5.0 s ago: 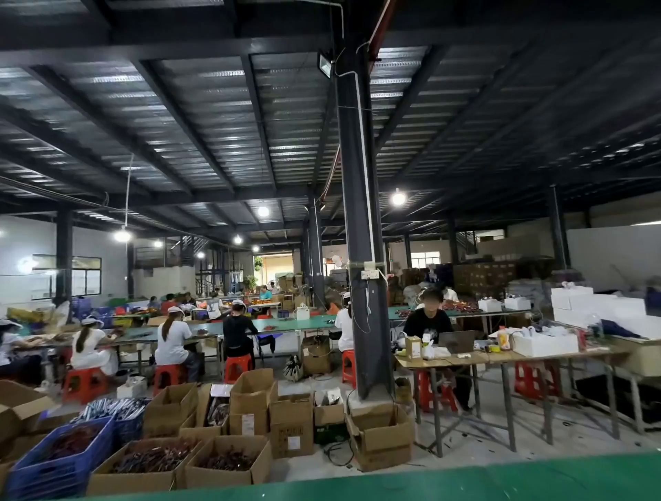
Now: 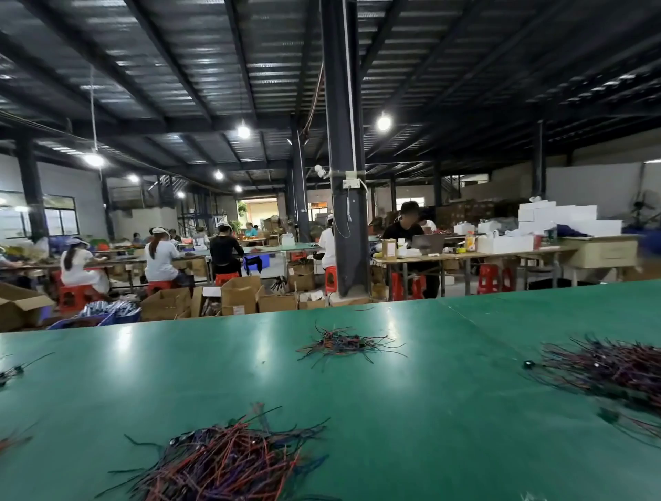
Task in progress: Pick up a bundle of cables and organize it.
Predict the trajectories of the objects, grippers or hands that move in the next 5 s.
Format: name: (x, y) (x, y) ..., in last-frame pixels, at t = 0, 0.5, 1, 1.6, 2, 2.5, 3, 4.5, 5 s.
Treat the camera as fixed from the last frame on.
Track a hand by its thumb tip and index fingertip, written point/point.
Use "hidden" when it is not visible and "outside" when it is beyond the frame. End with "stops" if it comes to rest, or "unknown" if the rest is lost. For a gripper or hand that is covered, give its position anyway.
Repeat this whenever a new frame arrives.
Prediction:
small circuit module with red, black and blue wires: hidden hidden outside (267, 427) (343, 471) (359, 472) (362, 496) outside outside

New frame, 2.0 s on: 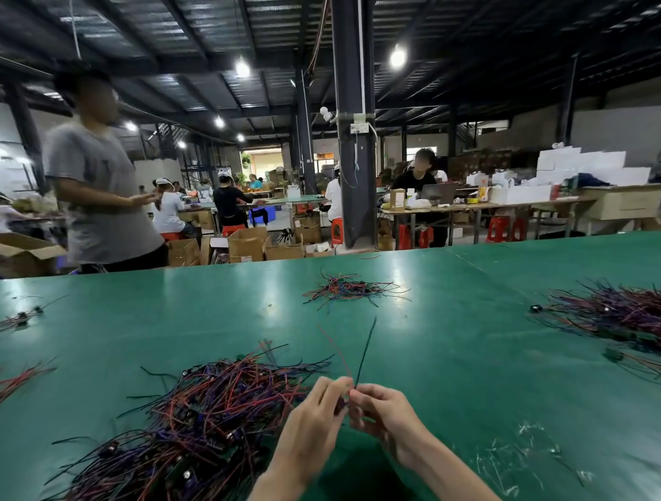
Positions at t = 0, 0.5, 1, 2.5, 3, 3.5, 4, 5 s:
small circuit module with red, black and blue wires: (346, 399) (361, 400) (364, 421) (350, 429) (348, 438) (353, 436) (358, 452) (355, 452)
left hand: (349, 410)/(354, 381) (340, 413)/(345, 413) (360, 424)/(358, 424) (352, 426)/(354, 434) (349, 426)/(354, 433) (355, 425)/(354, 432) (366, 437)/(363, 449) (362, 437)/(362, 448)
right hand: (346, 397)/(342, 398) (368, 391)/(367, 389) (353, 405)/(352, 401) (341, 404)/(340, 421) (339, 410)/(345, 422) (348, 409)/(351, 416) (373, 390)/(377, 396) (396, 377)/(396, 388)

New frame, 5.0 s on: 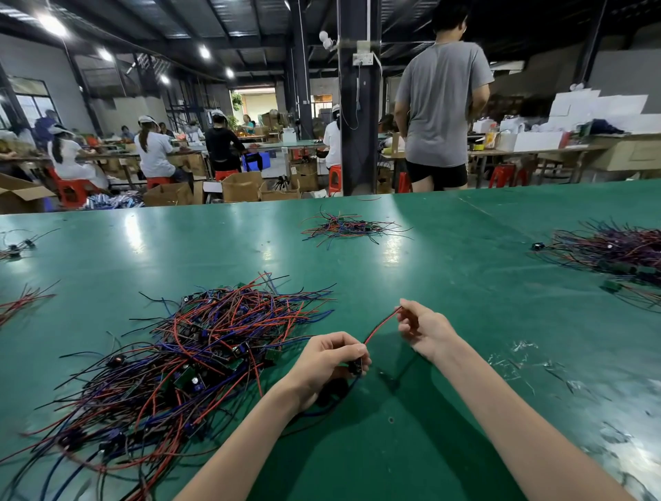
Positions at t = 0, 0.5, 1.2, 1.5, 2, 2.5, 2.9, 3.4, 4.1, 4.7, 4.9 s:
small circuit module with red, black and blue wires: (356, 365) (347, 356) (354, 364) (354, 365) (352, 368) (337, 341) (325, 338) (329, 340) (329, 331) (337, 325) (335, 323)
left hand: (364, 351)/(365, 358) (354, 343)/(353, 348) (362, 351)/(359, 357) (362, 353)/(360, 359) (362, 356)/(360, 363) (344, 326)/(344, 331) (330, 321)/(333, 326) (332, 323)/(336, 326) (326, 314)/(338, 321) (345, 335)/(349, 333) (348, 334)/(348, 332)
right hand: (397, 302)/(397, 311) (345, 333)/(355, 343) (367, 320)/(369, 323) (387, 310)/(389, 315) (390, 309)/(395, 313) (372, 303)/(369, 323) (326, 354)/(331, 360) (329, 356)/(334, 356) (328, 353)/(322, 358) (338, 346)/(331, 347) (337, 343)/(332, 347)

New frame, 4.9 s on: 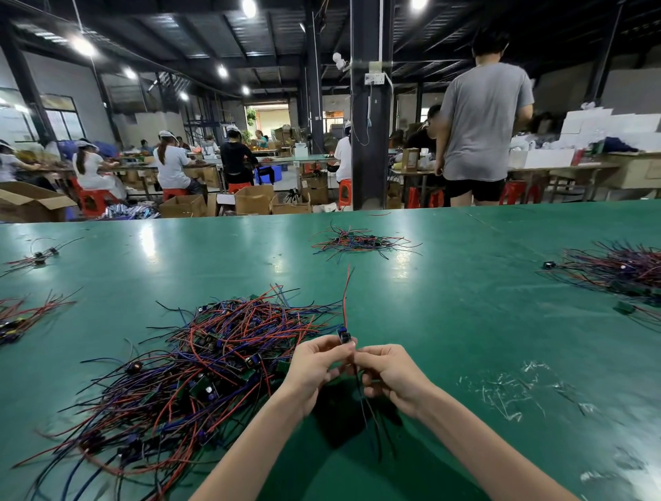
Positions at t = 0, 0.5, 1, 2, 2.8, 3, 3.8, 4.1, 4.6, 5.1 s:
small circuit module with red, black and blue wires: (345, 337) (340, 336) (321, 331) (305, 327) (293, 324) (293, 324) (295, 322) (293, 321) (322, 332) (388, 318)
left hand: (358, 348)/(358, 346) (352, 344)/(352, 342) (330, 336)/(334, 336) (314, 332)/(316, 329) (303, 326)/(306, 324) (303, 326)/(305, 324) (307, 326)/(308, 326) (306, 325)/(305, 323) (332, 339)/(333, 337) (357, 348)/(361, 346)
right hand: (347, 357)/(343, 360) (344, 362)/(344, 369) (330, 373)/(336, 383) (322, 390)/(325, 403) (319, 396)/(313, 395) (323, 399)/(320, 398) (320, 398)/(310, 400) (324, 395)/(315, 398) (331, 370)/(333, 384) (389, 337)/(389, 347)

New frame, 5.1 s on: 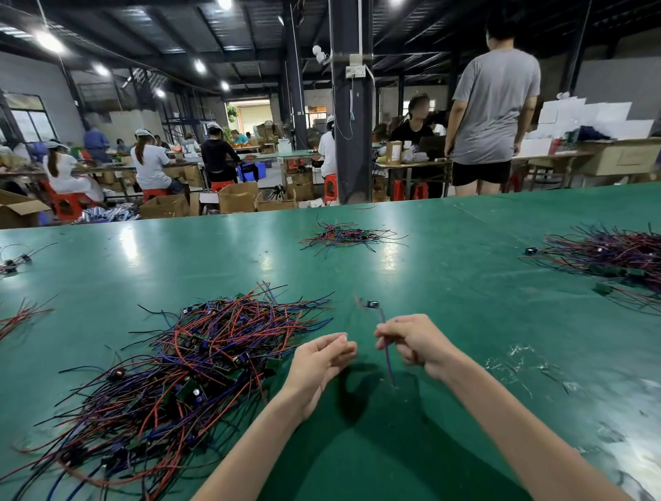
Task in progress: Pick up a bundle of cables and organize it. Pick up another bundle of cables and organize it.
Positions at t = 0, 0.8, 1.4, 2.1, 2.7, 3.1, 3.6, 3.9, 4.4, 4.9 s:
small circuit module with red, black and blue wires: (376, 310) (435, 322) (440, 313) (449, 311) stops
small circuit module with red, black and blue wires: hidden hidden hidden (281, 348) (296, 361) (303, 361) (331, 345) (347, 348) (374, 336) (364, 345)
left hand: (347, 342)/(351, 339) (338, 346)/(349, 342) (344, 354)/(352, 350) (280, 349)/(274, 342) (284, 334)/(288, 324) (307, 350)/(297, 343) (333, 338)/(332, 328) (350, 353)/(351, 330) (308, 340)/(304, 328) (345, 355)/(353, 359)
right hand: (378, 329)/(379, 339) (448, 343)/(459, 347) (430, 322)/(433, 315) (387, 332)/(384, 313) (335, 364)/(327, 349) (341, 364)/(331, 354) (339, 345)/(335, 357) (346, 341)/(345, 347) (378, 335)/(374, 330) (366, 346)/(362, 341)

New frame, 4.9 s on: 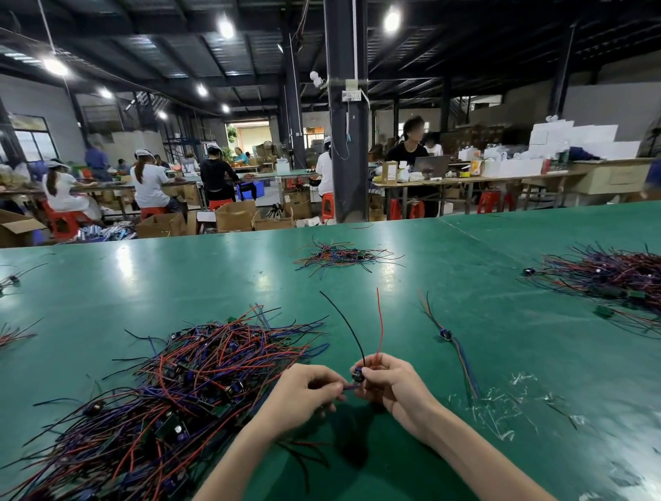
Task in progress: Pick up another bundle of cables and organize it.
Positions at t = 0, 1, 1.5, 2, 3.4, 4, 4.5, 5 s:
small circuit module with red, black and blue wires: (358, 375) (348, 384) (348, 380) (354, 386) (359, 402) (356, 411) stops
left hand: (338, 386)/(347, 390) (348, 392)/(349, 403) (350, 382)/(348, 399) (353, 383)/(354, 403) (363, 391)/(369, 397) (361, 401)/(366, 408) (363, 403)/(366, 409) (364, 408)/(366, 414)
right hand: (360, 376)/(357, 370) (345, 376)/(345, 370) (346, 369)/(351, 371) (349, 369)/(358, 368) (354, 355)/(360, 351) (365, 346)/(373, 348) (367, 344)/(382, 348) (378, 340)/(390, 344)

